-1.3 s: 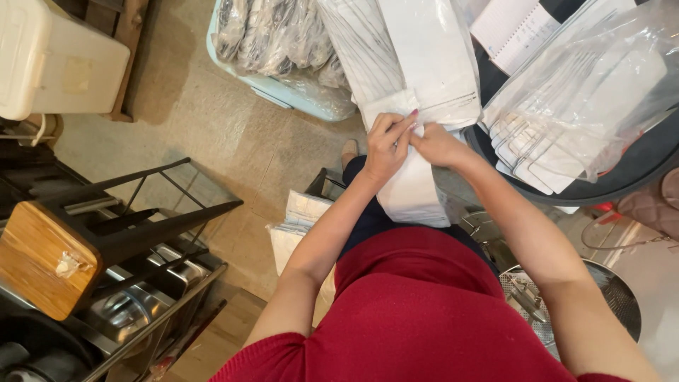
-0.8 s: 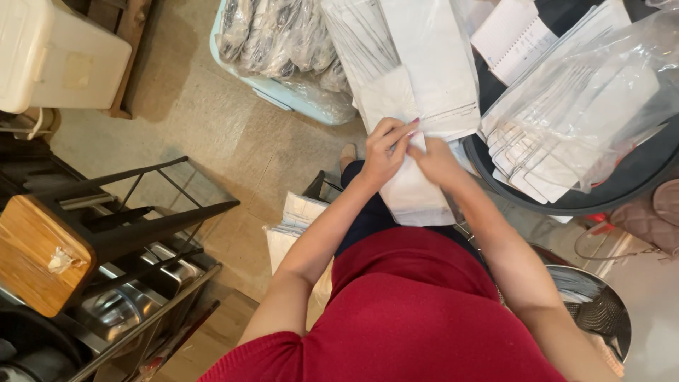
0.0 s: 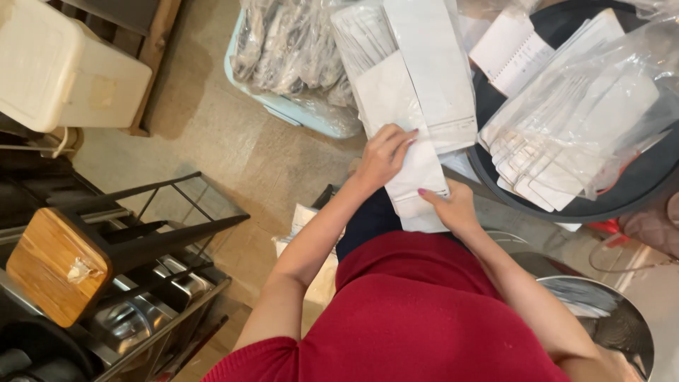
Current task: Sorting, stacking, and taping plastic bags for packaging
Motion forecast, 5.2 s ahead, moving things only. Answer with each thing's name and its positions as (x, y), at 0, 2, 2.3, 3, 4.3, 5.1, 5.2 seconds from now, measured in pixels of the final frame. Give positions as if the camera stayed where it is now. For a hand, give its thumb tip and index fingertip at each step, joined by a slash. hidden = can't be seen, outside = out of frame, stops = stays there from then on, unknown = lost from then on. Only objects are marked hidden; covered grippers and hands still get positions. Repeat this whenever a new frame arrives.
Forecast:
clear plastic bag packed with white pouches: (405, 66) (440, 34) (433, 34) (436, 42) (449, 43) (447, 36) (448, 32)
left hand: (411, 138)/(417, 135) outside/(365, 21) (360, 25)/(375, 12) (404, 13)/outside (409, 15)/outside outside outside

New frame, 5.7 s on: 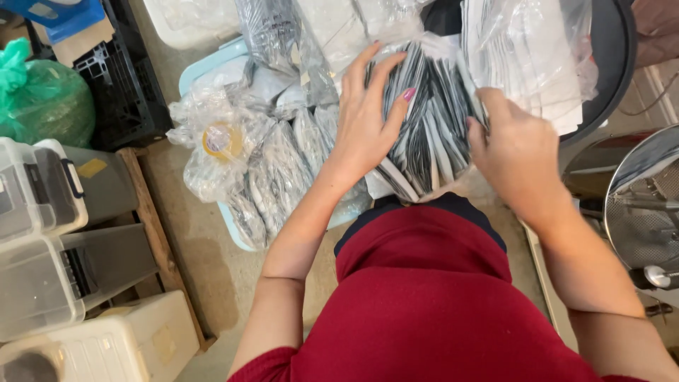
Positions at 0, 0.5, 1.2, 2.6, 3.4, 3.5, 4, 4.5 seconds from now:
clear plastic bag packed with white pouches: (424, 117) (413, 119) (426, 125) (403, 134) (429, 112) (421, 108) (423, 90) (425, 80)
left hand: (408, 87)/(405, 53) (453, 42)/(455, 54) (462, 47)/(468, 58) (404, 103)/(401, 34) (378, 26)/(381, 54) (373, 14)/(367, 46) (369, 36)/(369, 40) (366, 38)/(371, 42)
right hand: (475, 111)/(479, 96) (489, 116)/(475, 103) (498, 111)/(492, 123) (437, 125)/(452, 100) (486, 144)/(498, 177) (483, 143)/(494, 177) (432, 187)/(461, 157) (406, 149)/(426, 134)

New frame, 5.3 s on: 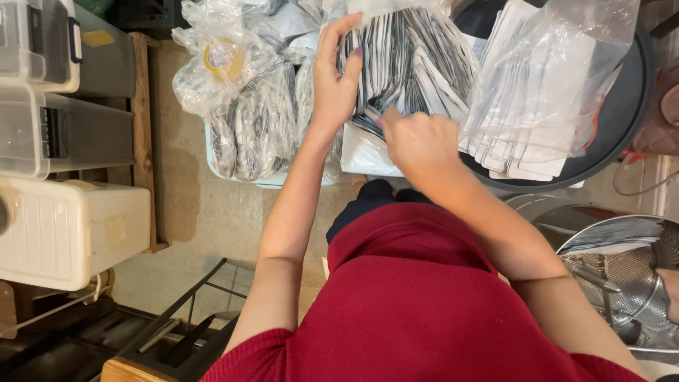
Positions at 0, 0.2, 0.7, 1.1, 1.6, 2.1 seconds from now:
clear plastic bag packed with white pouches: (407, 72) (401, 79) (383, 74) (387, 89) (389, 89) (375, 90)
left hand: (355, 53)/(353, 18) (362, 79)/(318, 46) (344, 56)/(327, 34) (391, 85)/(336, 24) (333, 67)/(308, 46) (327, 88)/(321, 74)
right hand: (397, 134)/(396, 122) (436, 67)/(471, 62) (432, 63)/(440, 105) (427, 71)/(455, 111) (341, 117)/(342, 45) (419, 72)/(439, 101)

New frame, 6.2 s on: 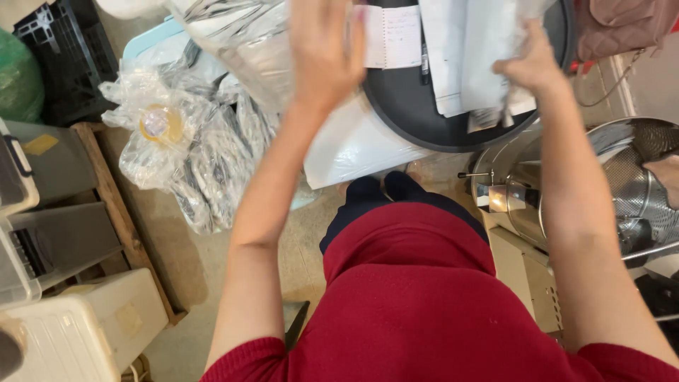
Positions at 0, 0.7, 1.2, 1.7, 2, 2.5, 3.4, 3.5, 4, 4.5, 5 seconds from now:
roll of yellowish packing tape: (160, 124) (160, 124) (160, 124) (160, 124) (164, 127) (135, 135) (201, 167) (223, 164) (279, 175) (286, 175) (290, 169)
loose clear plastic bag with flat white pouches: (501, 55) (463, 46) stops
right hand: (493, 69)/(512, 25) (409, 108)/(434, 68) (399, 121)/(409, 78) (333, 181)/(330, 156) (284, 190)/(278, 179) (270, 165)/(266, 151) (219, 193)/(193, 140) (240, 192)/(206, 138) (299, 180)/(279, 144) (299, 172)/(295, 153) (305, 135)/(307, 141)

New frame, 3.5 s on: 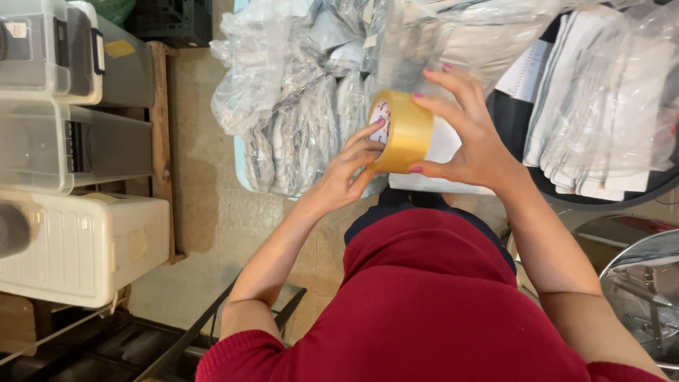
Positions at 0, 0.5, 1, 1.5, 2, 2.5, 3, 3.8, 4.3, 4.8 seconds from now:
roll of yellowish packing tape: (401, 132) (460, 163) (471, 166) (468, 161) (473, 143) (489, 139) (493, 131) (495, 174) (520, 151) (549, 119)
left hand: (374, 164)/(383, 162) (423, 174)/(440, 162) (419, 156)/(434, 154) (427, 147)/(437, 147) (462, 153)/(459, 146) (463, 143)/(463, 143) (474, 142)/(467, 137) (494, 168)/(469, 130) (533, 172)/(542, 142) (512, 133)/(527, 59)
right hand: (407, 166)/(413, 100) (485, 176)/(484, 133) (504, 169)/(515, 148) (517, 134)/(515, 140) (520, 131)/(518, 133) (537, 129)/(539, 98) (542, 103)/(536, 108) (511, 140)/(534, 131) (528, 126)/(547, 95) (584, 112)/(565, 117)

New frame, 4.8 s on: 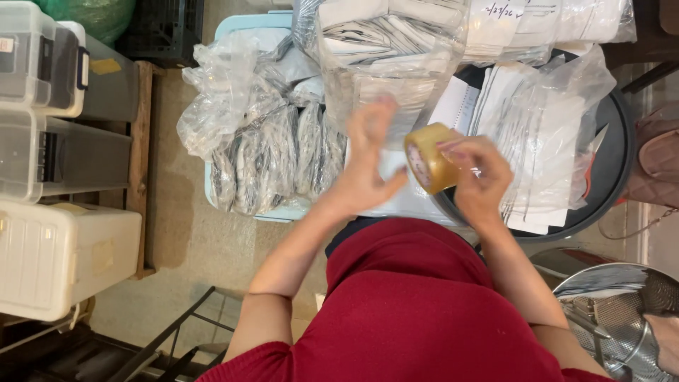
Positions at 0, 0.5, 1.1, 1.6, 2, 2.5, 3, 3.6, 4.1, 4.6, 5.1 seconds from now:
clear plastic bag packed with white pouches: (388, 66) (390, 55) (395, 89) (355, 151) (356, 159) (358, 159) (360, 153) (361, 148) (367, 141) (378, 136) (381, 121)
roll of yellowish packing tape: (435, 158) (477, 156) (474, 187) (452, 202) (466, 207) (470, 226) (470, 238) (445, 252) (422, 251) (419, 237) (441, 173)
left hand: (407, 168)/(403, 107) (387, 74)/outside (393, 135)/(392, 56) (399, 209)/(389, 163) (386, 197)/(385, 180) (389, 194)/(400, 179) (392, 178)/(397, 175) (400, 175)/(404, 168) (398, 177)/(401, 170) (387, 162)/(413, 155) (404, 187)/(417, 127)
right hand: (456, 154)/(448, 157) (508, 130)/(496, 133) (496, 152)/(488, 156) (414, 129)/(419, 148) (416, 151)/(427, 167) (416, 164)/(433, 190) (435, 166)/(441, 182) (420, 173)/(436, 201) (412, 205)/(417, 214) (423, 231)/(413, 240) (433, 203)/(442, 172)

